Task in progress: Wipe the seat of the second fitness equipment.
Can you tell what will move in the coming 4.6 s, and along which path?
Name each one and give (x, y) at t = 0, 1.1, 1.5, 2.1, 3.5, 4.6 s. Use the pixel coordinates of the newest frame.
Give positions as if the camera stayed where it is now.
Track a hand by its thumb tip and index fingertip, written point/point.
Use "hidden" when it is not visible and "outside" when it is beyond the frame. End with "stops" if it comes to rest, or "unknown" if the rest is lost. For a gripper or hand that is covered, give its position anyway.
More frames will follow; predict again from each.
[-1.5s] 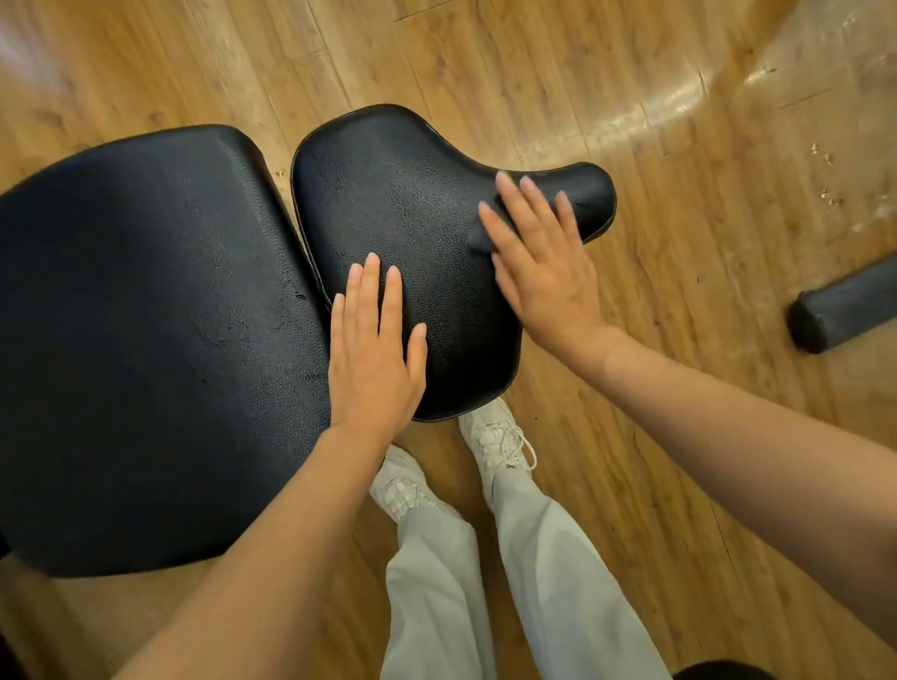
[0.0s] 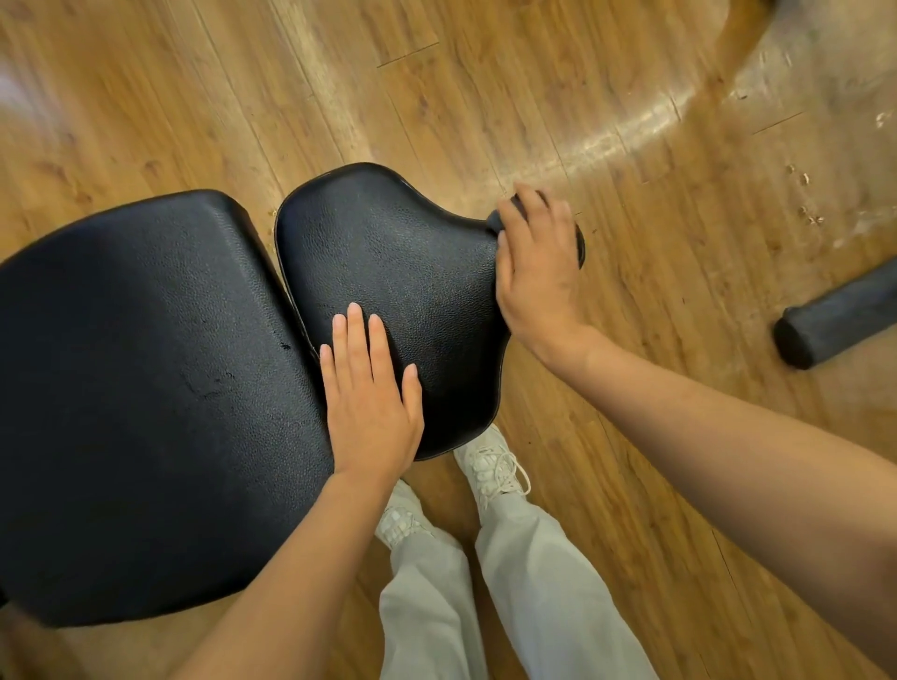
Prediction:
dark gray cleaning cloth: (524, 224) (399, 355) (206, 591) hidden outside outside
left hand: (405, 366)/(365, 321) (297, 427)/(264, 388) outside/(61, 618) unknown
right hand: (505, 232)/(507, 206) (365, 375)/(382, 345) (150, 674)/(192, 574) unknown

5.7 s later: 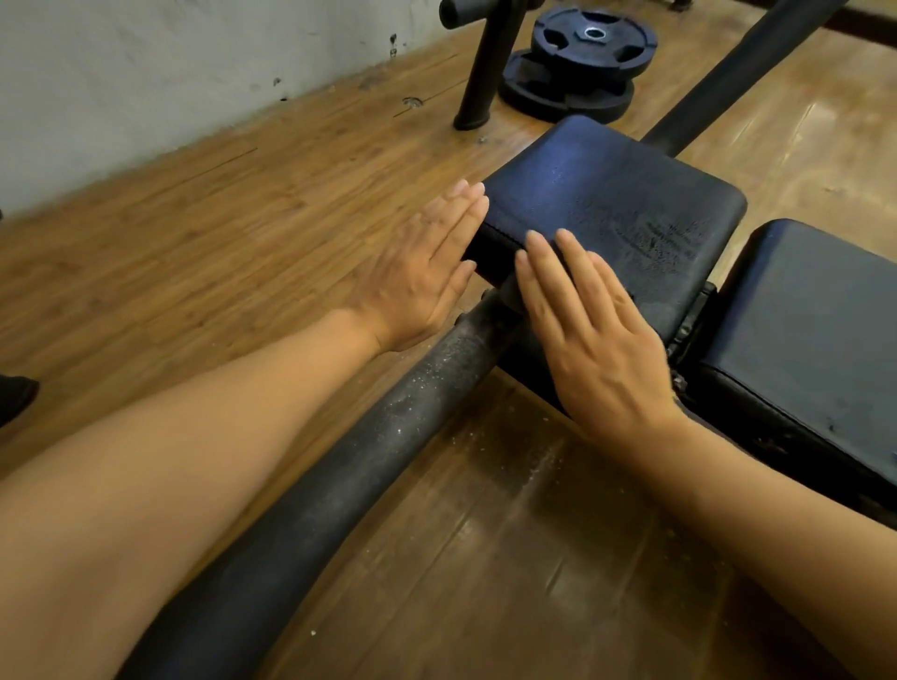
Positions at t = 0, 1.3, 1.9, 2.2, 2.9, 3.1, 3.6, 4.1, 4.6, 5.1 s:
dark gray cleaning cloth: (547, 275) (709, 385) (721, 399) outside outside outside outside outside outside outside
left hand: (469, 255)/(474, 197) (661, 348)/(683, 297) (677, 377)/(707, 325) (698, 392)/(731, 338) (698, 389)/(726, 338) (712, 400)/(736, 347) (813, 446)/(844, 386) outside outside outside
right hand: (572, 309)/(546, 242) (693, 401)/(742, 359) (714, 398)/(728, 350) (887, 505)/outside outside outside outside outside outside outside

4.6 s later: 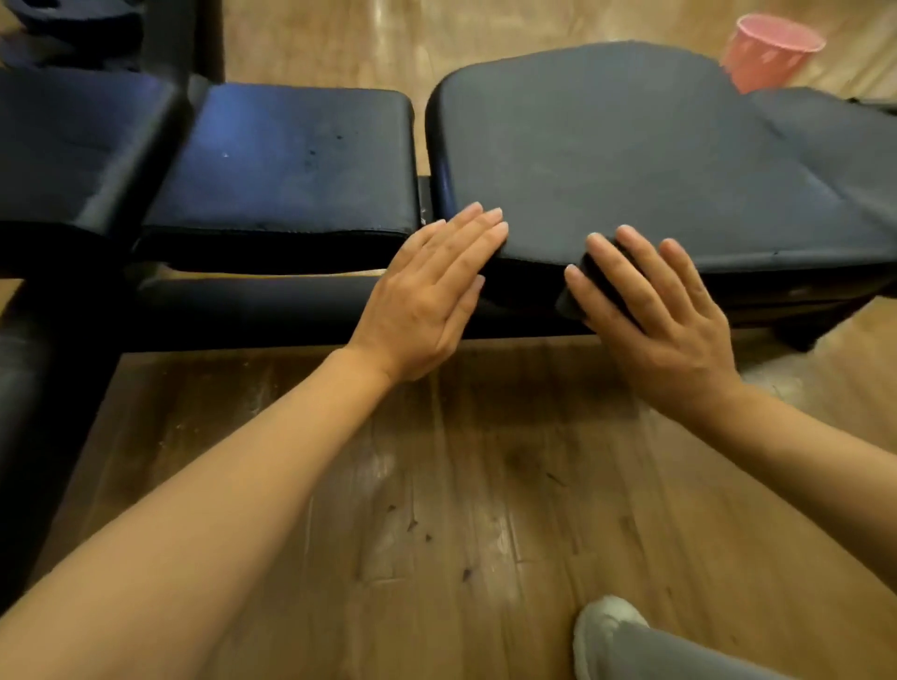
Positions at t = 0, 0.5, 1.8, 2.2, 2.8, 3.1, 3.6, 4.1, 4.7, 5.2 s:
dark gray cleaning cloth: (596, 285) (525, 278) (657, 294) (859, 282) (866, 264) (834, 277) outside (833, 270) outside outside
left hand: (477, 273)/(492, 221) (484, 277)/(487, 223) (589, 306)/(603, 243) (624, 310)/(642, 249) (649, 306)/(654, 243) (682, 309)/(692, 244) (687, 311)/(699, 244) (713, 306)/(721, 238) (848, 291)/(820, 227) outside
right hand: (596, 294)/(587, 250) (530, 291)/(506, 257) (632, 298)/(648, 263) (826, 290)/(876, 241) (851, 265)/(878, 216) (803, 286)/(843, 239) (852, 291)/outside (810, 271)/(827, 228) outside outside

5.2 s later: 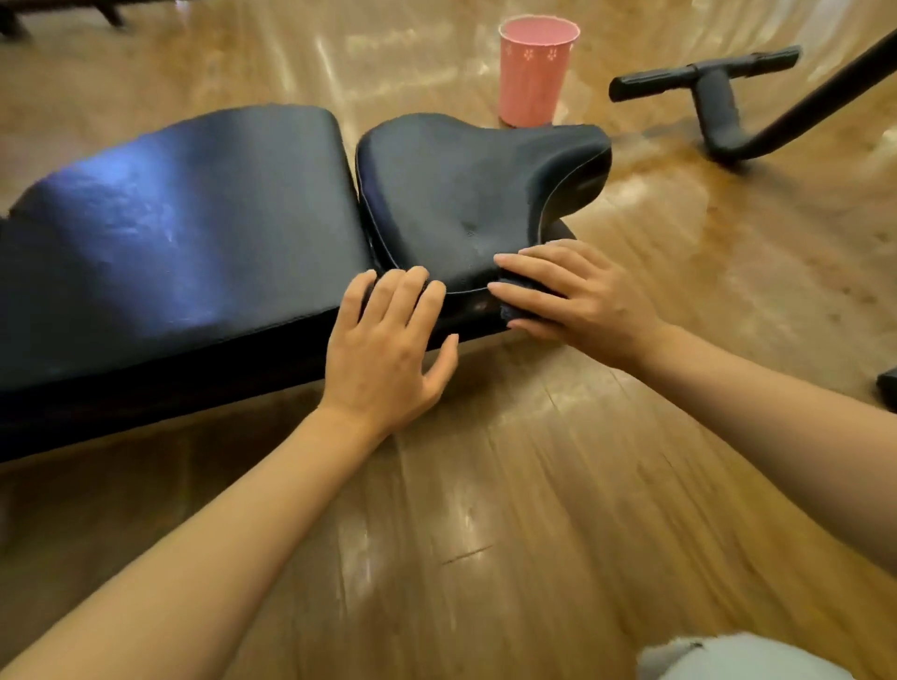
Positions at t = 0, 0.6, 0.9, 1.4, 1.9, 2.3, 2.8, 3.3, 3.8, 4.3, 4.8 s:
dark gray cleaning cloth: (523, 294) (520, 259) (472, 275) (496, 283) (490, 279) (516, 276) (524, 256) (523, 257) (533, 218) (538, 219) (536, 211)
left hand: (444, 327)/(422, 284) (461, 280)/(434, 237) (416, 310)/(394, 263) (384, 307)/(357, 263) (395, 305)/(369, 270) (415, 298)/(384, 266) (487, 293)/(466, 252) (507, 278)/(478, 248) (507, 274)/(475, 246) (528, 265)/(497, 239) (530, 259)/(505, 234)
right hand: (509, 305)/(496, 273) (504, 276)/(491, 239) (457, 286)/(440, 254) (500, 288)/(480, 274) (478, 294)/(470, 272) (502, 283)/(498, 254) (516, 275)/(506, 240) (523, 271)/(493, 241) (523, 237)/(518, 213) (526, 239)/(521, 207) (531, 228)/(523, 198)

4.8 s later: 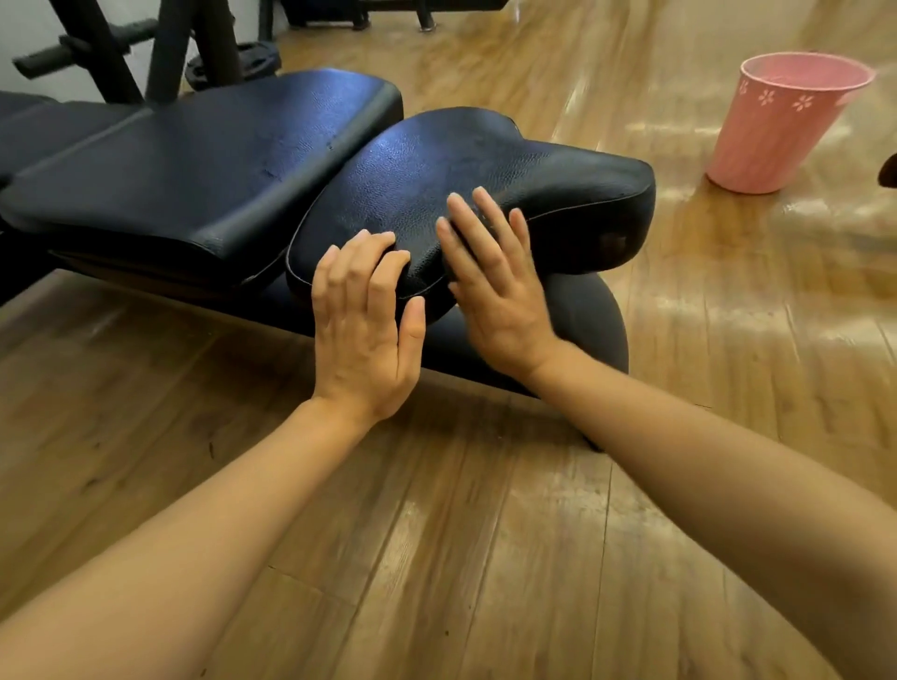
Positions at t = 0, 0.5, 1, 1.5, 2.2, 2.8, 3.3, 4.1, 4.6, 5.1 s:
dark gray cleaning cloth: (474, 241) (609, 213) (635, 195) (626, 212) (627, 211) (579, 199) (571, 178) outside outside outside
left hand: (415, 291)/(401, 249) (436, 282)/(433, 236) (434, 279)/(428, 234) (448, 266)/(434, 224) (452, 279)/(441, 223) (474, 255)/(448, 216) (467, 182)/(444, 156) outside outside outside
right hand: (461, 261)/(452, 216) (610, 228)/(584, 190) (619, 212)/(632, 163) (619, 225)/(592, 198) (610, 235)/(602, 194) (554, 223)/(542, 202) (557, 183)/(542, 174) outside outside outside

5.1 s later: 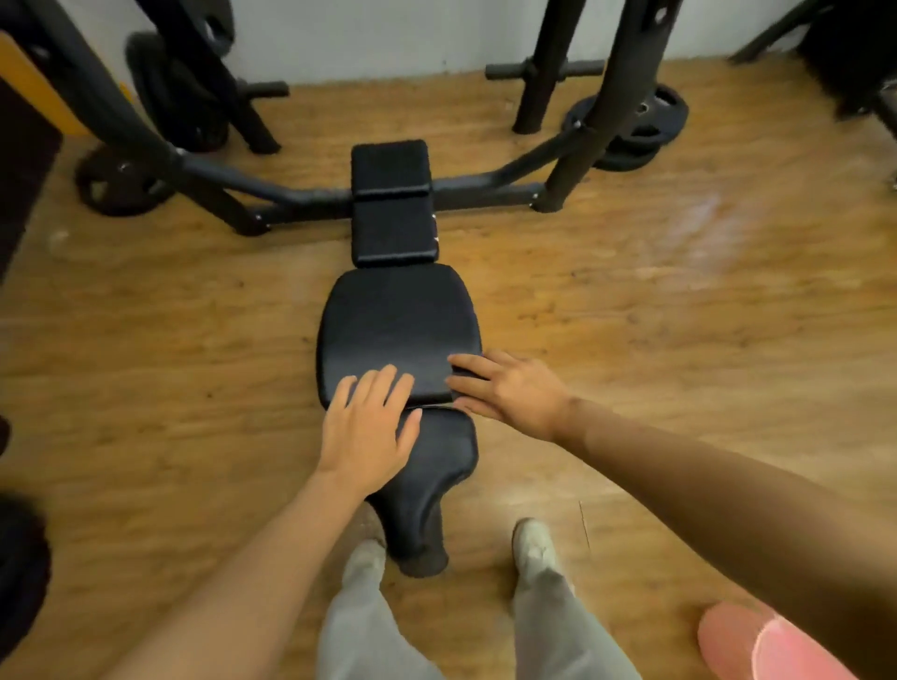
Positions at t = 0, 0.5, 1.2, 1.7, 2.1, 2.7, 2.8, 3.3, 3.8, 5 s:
dark gray cleaning cloth: (467, 381) (436, 427) (438, 507) (439, 540) (426, 547) (435, 544) (437, 531) (438, 530) (442, 510) (477, 457)
left hand: (411, 408)/(394, 386) (398, 495)/(365, 476) (460, 562)/(420, 565) (447, 562)/(405, 568) (433, 563)/(401, 565) (434, 566)/(403, 566) (434, 562)/(404, 566) (426, 558)/(401, 571) (430, 539)/(413, 544) (456, 490)/(435, 488)
right hand: (459, 395)/(454, 384) (434, 448)/(416, 430) (454, 509)/(433, 507) (442, 546)/(421, 544) (429, 546)/(423, 559) (439, 525)/(432, 556) (445, 516)/(430, 541) (446, 514)/(433, 542) (448, 515)/(429, 521) (473, 458)/(476, 461)

